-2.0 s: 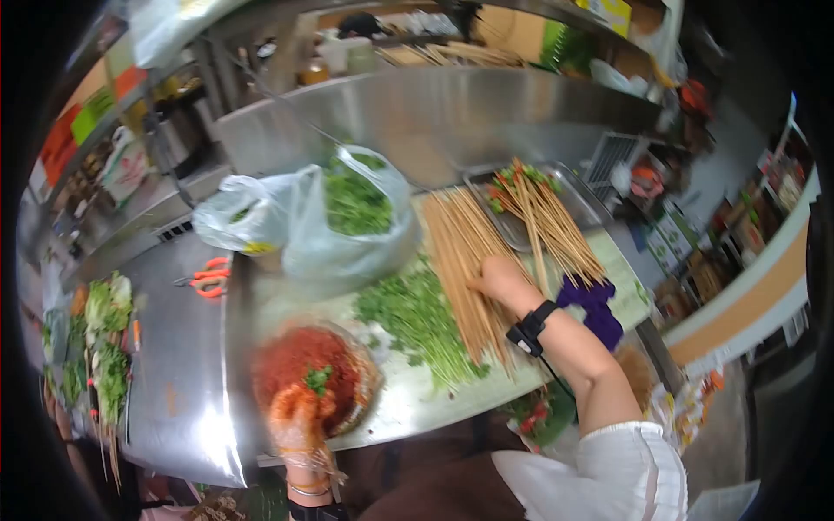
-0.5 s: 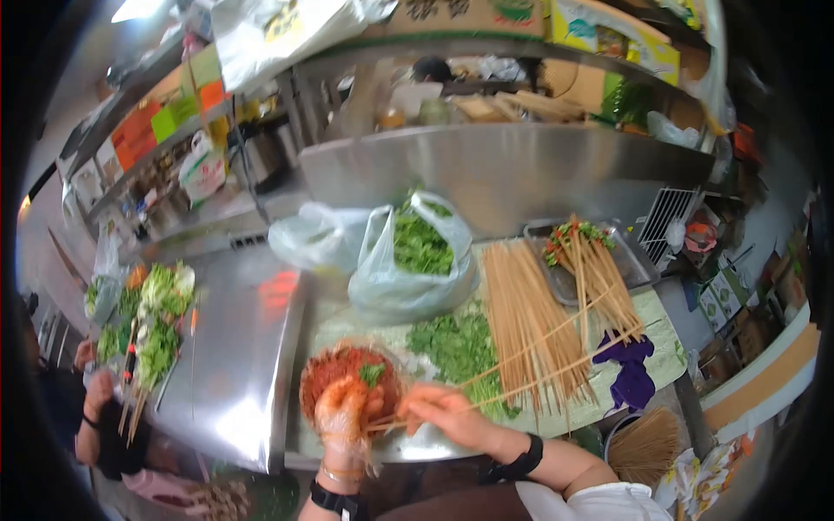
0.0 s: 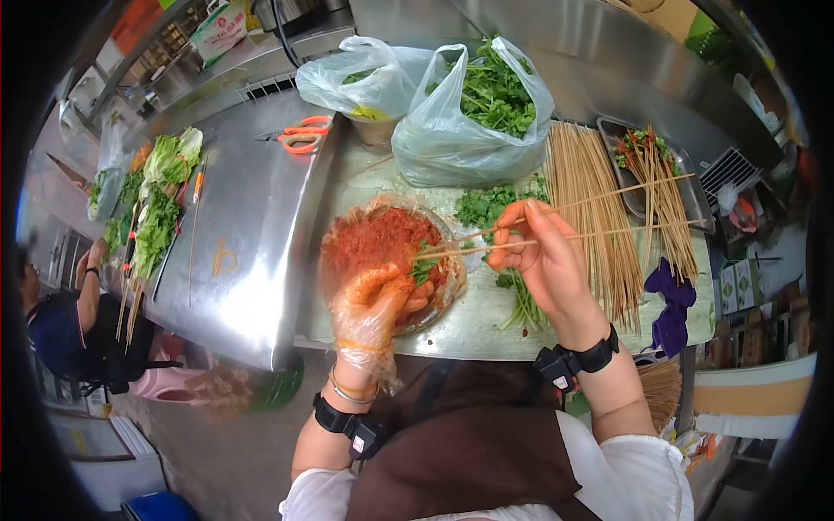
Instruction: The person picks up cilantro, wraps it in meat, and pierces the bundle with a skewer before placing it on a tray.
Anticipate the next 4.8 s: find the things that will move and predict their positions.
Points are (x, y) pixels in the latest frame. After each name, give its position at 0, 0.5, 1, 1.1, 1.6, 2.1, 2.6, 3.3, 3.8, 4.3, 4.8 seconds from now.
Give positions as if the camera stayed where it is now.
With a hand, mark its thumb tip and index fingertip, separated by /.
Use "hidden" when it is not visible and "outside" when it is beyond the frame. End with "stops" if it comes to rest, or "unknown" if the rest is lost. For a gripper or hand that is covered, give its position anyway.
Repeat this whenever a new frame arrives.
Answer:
pair of bamboo skewers: (558, 221) (556, 224) (558, 228) (557, 230) (550, 230) (559, 227) (557, 240) (538, 268) (525, 270) (553, 345) (539, 429)
meat and cilantro roll: (418, 272) (419, 268) (415, 266) (418, 263) (415, 261) (416, 268) (400, 258) (394, 258) (394, 248) (387, 245) (380, 247)
left hand: (398, 285)/(397, 268) (402, 285)/(402, 264) (398, 286)/(400, 261) (399, 285)/(401, 259) (403, 283)/(402, 259) (396, 279)/(402, 261) (386, 279)/(390, 258) (382, 277)/(385, 260) (383, 271)/(384, 253) (379, 265)/(372, 246) (370, 266)/(374, 247)
right hand: (538, 204)/(507, 221) (535, 206)/(509, 228) (532, 214)/(506, 237) (533, 211)/(505, 232) (516, 213)/(490, 232) (515, 215)/(492, 237) (525, 220)/(497, 238) (515, 246)/(487, 258) (504, 248)/(477, 256) (467, 295)/(455, 281) (428, 314)/(426, 302)

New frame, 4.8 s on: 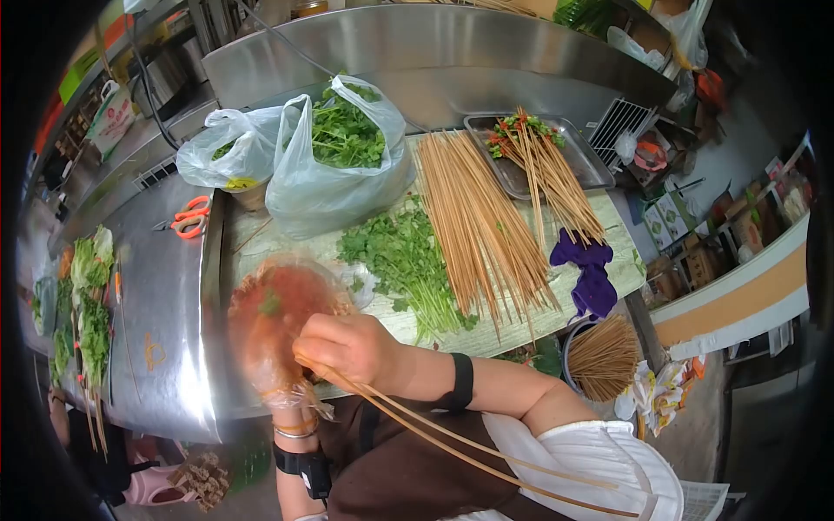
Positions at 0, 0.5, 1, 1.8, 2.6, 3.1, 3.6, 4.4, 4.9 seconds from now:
pair of bamboo skewers: (450, 436) (428, 431) (372, 336) (535, 179) hidden hidden hidden hidden hidden
cilantro sprig: hidden hidden hidden hidden hidden hidden (404, 283) (404, 225) (390, 311)
left hand: (266, 329)/(265, 310) (249, 328)/(253, 300) (227, 326)/(225, 301) (247, 330)/(232, 308) (254, 333)/(245, 314) (253, 332)/(243, 312) (254, 333)/(248, 314) (255, 331)/(252, 314) (258, 330)/(255, 313)
right hand: (310, 360)/(301, 351) (300, 366)/(285, 356) (330, 341)/(322, 335) (563, 168)/(553, 165) (425, 267)/(427, 268) (407, 293)/(414, 285) (396, 272)/(400, 271) (405, 267)/(395, 262) (400, 280)/(392, 280)

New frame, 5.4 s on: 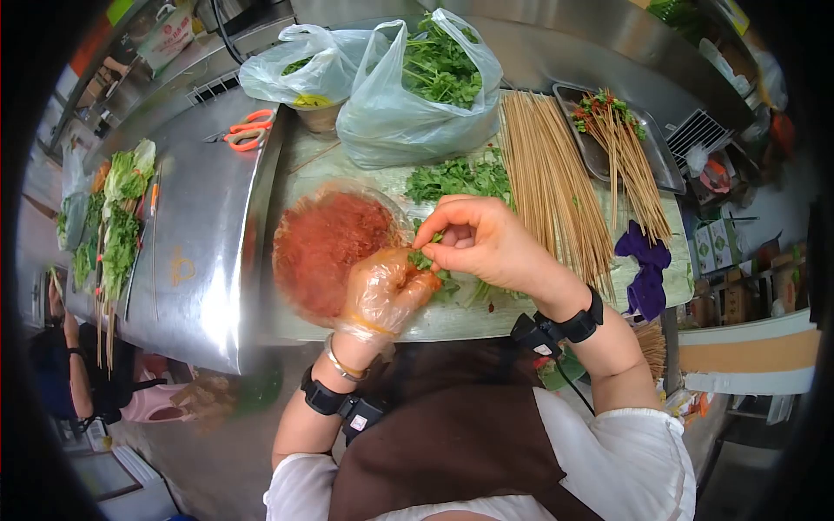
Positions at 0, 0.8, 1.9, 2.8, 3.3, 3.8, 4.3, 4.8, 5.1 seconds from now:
cilantro sprig: (430, 262) (396, 261) (436, 295) (442, 293) (410, 285) (365, 272) (360, 257) (359, 262) (352, 262)
left hand: (426, 276)/(418, 275) (378, 261)/(374, 256) (329, 280)/(329, 274) (296, 239)/(308, 246) (327, 254)/(337, 246) (353, 276)/(354, 262) (341, 266)/(337, 254) (342, 270)/(337, 261) (335, 270)/(331, 259)
right hand: (432, 252)/(424, 247) (420, 263)/(404, 240) (451, 293)/(452, 284) (456, 290)/(457, 282) (430, 286)/(431, 274) (368, 271)/(368, 258) (543, 173)/(549, 171) (551, 181)/(553, 186) (556, 160)/(553, 163)

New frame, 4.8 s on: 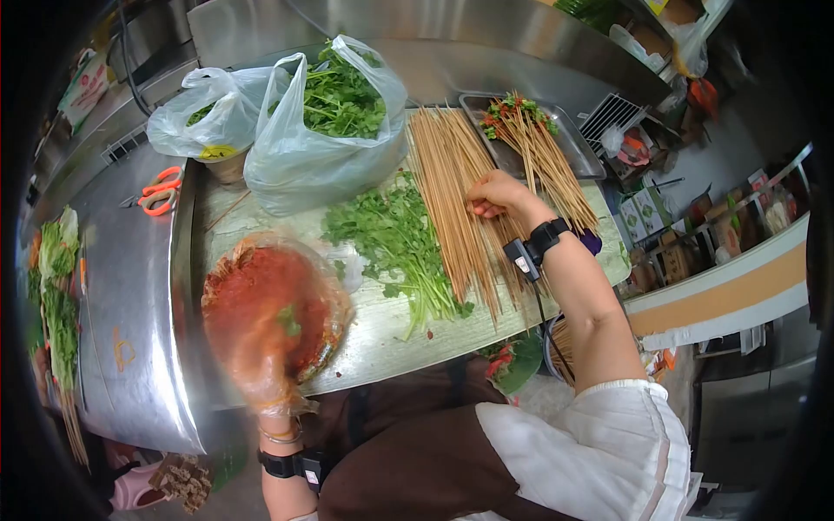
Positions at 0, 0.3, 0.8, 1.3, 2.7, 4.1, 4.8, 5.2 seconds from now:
cilantro sprig: (288, 320) (282, 320) (257, 292) (283, 311) (300, 313) (246, 303) (245, 302) (255, 298)
pair of bamboo skewers: hidden (472, 159) (384, 241) (402, 293) (397, 198) (423, 398) (361, 380) (362, 388)
left hand: (273, 332)/(267, 323) (267, 333)/(260, 322) (248, 319)/(241, 300) (267, 326)/(264, 312) (277, 341)/(288, 314) (249, 332)/(241, 306) (240, 335)/(239, 314) (251, 332)/(250, 311)
right hand: (468, 196)/(470, 200) (469, 177)/(467, 180) (352, 287)/(352, 267) (349, 306)/(337, 321) (327, 251)/(322, 268) (300, 355)/(294, 350) (302, 358)/(294, 356) (290, 358)/(283, 355)

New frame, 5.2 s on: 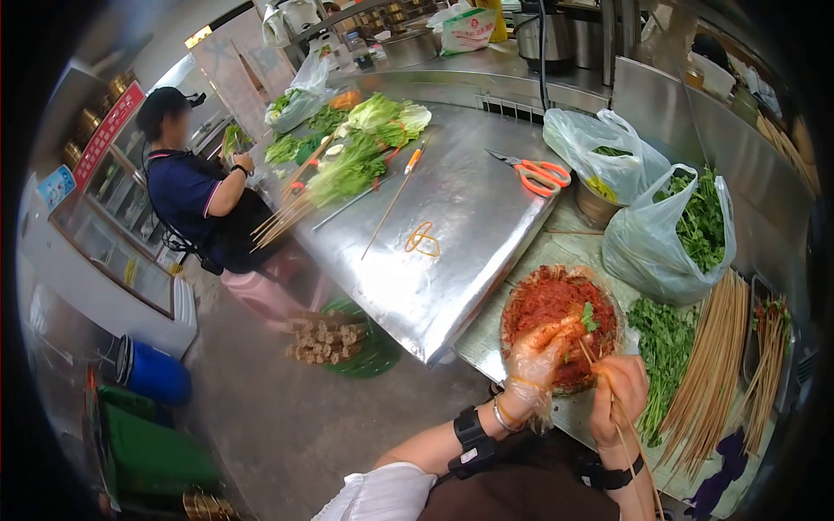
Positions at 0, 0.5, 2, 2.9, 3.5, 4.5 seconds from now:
cilantro sprig: (588, 318) (578, 301) hidden hidden hidden hidden
pair of bamboo skewers: (623, 427) (638, 387) hidden hidden hidden hidden
bunch of meat and cilantro skewers: (769, 365) (769, 365) (780, 370) (792, 368) (784, 363) (775, 371)
left hand: (565, 334)/(574, 322) (560, 319)/(566, 308) (569, 326)/(564, 293) (578, 330)/(576, 298) (574, 329)/(575, 301) (559, 325)/(566, 305)
right hand: (602, 376)/(600, 371) (637, 374)/(626, 373) (740, 404)/(777, 385) unknown

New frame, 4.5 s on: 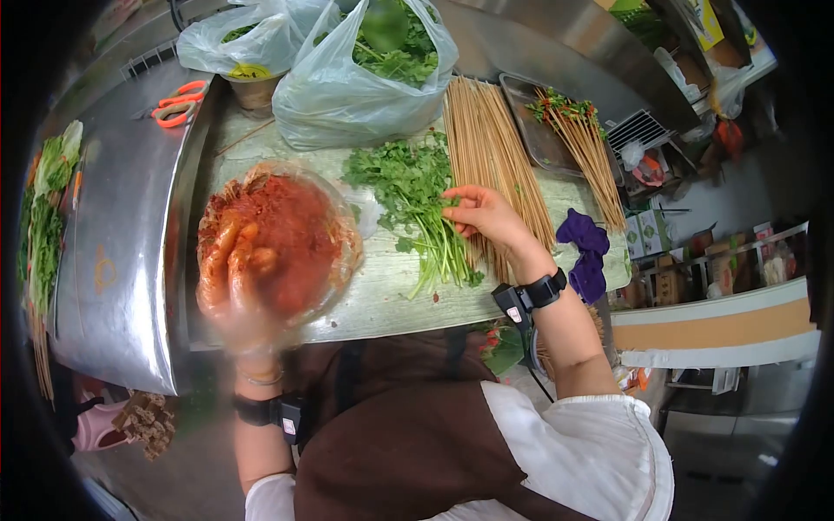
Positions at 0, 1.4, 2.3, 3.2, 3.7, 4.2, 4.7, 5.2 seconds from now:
cilantro sprig: hidden hidden (445, 202) (513, 142) (410, 211) (399, 248) (377, 225) (370, 224)
left hand: (239, 256)/(234, 226) (239, 257)/(235, 229) (240, 253)/(240, 227) (242, 259)/(239, 235) (290, 247)/(280, 219) (363, 255)/(367, 237) (327, 238)/(318, 206) (380, 244)/(381, 239)
right hand: (446, 211)/(445, 202) (468, 213)/(463, 205) (468, 213)/(472, 209) (513, 148)/(506, 157) (434, 226)/(444, 238) (415, 262)/(423, 259) (395, 238)/(396, 236) (400, 225)/(404, 215)

